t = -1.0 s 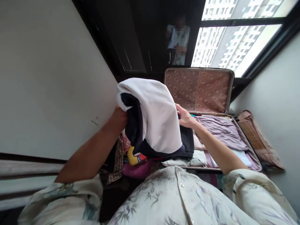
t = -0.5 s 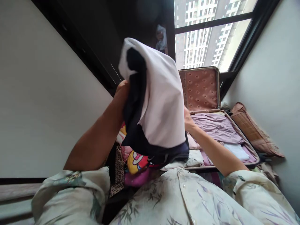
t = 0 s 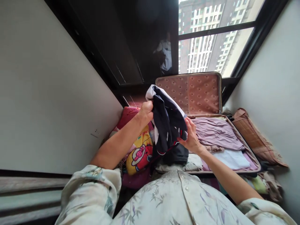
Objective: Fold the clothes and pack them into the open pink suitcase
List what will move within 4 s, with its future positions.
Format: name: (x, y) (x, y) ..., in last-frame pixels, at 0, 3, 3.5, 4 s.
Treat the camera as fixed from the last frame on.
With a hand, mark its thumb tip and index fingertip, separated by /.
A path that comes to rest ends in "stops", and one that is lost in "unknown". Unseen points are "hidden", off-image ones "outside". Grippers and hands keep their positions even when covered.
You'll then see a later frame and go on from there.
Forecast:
white and navy jacket with red stripes: (166, 120) (72, 152) (85, 140) (100, 125)
left hand: (159, 98)/(157, 99) (17, 132)/(24, 130) outside (1, 136)/(18, 126)

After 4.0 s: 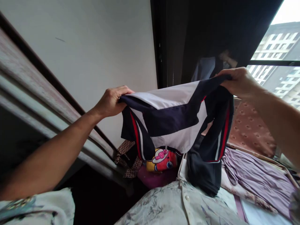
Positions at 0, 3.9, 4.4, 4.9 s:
white and navy jacket with red stripes: (176, 119) (193, 116) (205, 110) (249, 103)
left hand: (128, 102)/(136, 100) (156, 91)/(154, 89) (193, 68)/(186, 68) (233, 88)/(239, 82)
right hand: (215, 83)/(214, 84) (234, 91)/(244, 86) (235, 66)/(250, 54) (292, 79)/outside

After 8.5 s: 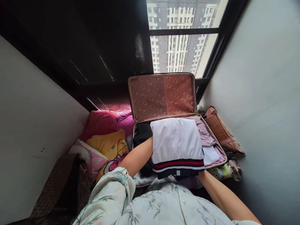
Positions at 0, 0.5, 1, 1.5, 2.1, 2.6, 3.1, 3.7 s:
white and navy jacket with red stripes: hidden hidden (183, 135) (182, 135) (181, 134) (178, 138) (174, 143) (174, 143)

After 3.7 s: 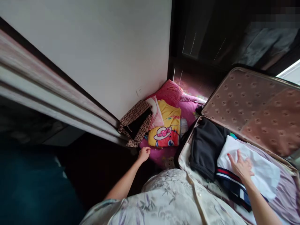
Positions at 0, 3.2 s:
brown patterned garment: (136, 122) (273, 190)
left hand: (148, 151)/(150, 150) (268, 148)/(262, 142)
right hand: (227, 152)/(235, 150) (293, 208)/(295, 199)

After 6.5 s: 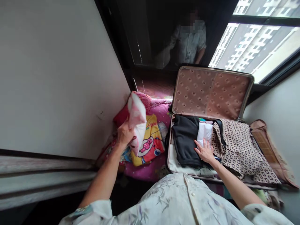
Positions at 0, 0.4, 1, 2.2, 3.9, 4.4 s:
pink cartoon girl pillow: (137, 122) (200, 142) (208, 146) (201, 147) stops
blue and white plaid pillow: (163, 130) (163, 130) (163, 130) (163, 130) (247, 137) (242, 145)
left hand: (134, 125)/(134, 125) (208, 165)/(209, 151) (189, 141)/(186, 132) (166, 138)/(164, 133) (228, 112)/(230, 115) (212, 142)/(212, 138)

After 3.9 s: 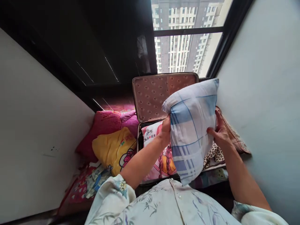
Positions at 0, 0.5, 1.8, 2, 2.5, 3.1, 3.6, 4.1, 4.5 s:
blue and white plaid pillow: (192, 128) (200, 134) stops
yellow cartoon blanket: (115, 150) (115, 150) (110, 152) (102, 151) (93, 141) (183, 129) (182, 141) (183, 142) (181, 144)
left hand: (172, 111)/(177, 112) (169, 142)/(170, 137) (114, 161)/(114, 159) (91, 154)/(95, 150) (53, 129)/(65, 124) (185, 194)/(185, 188) (158, 165)/(159, 156) (168, 140)/(165, 130) (165, 144)/(162, 135)
right hand: (205, 126)/(214, 111) (206, 126)/(211, 120) (166, 144)/(166, 132) (147, 154)/(145, 139) (100, 148)/(96, 120) (221, 130)/(219, 126) (213, 139)/(215, 131) (197, 127)/(198, 119) (191, 132)/(191, 126)

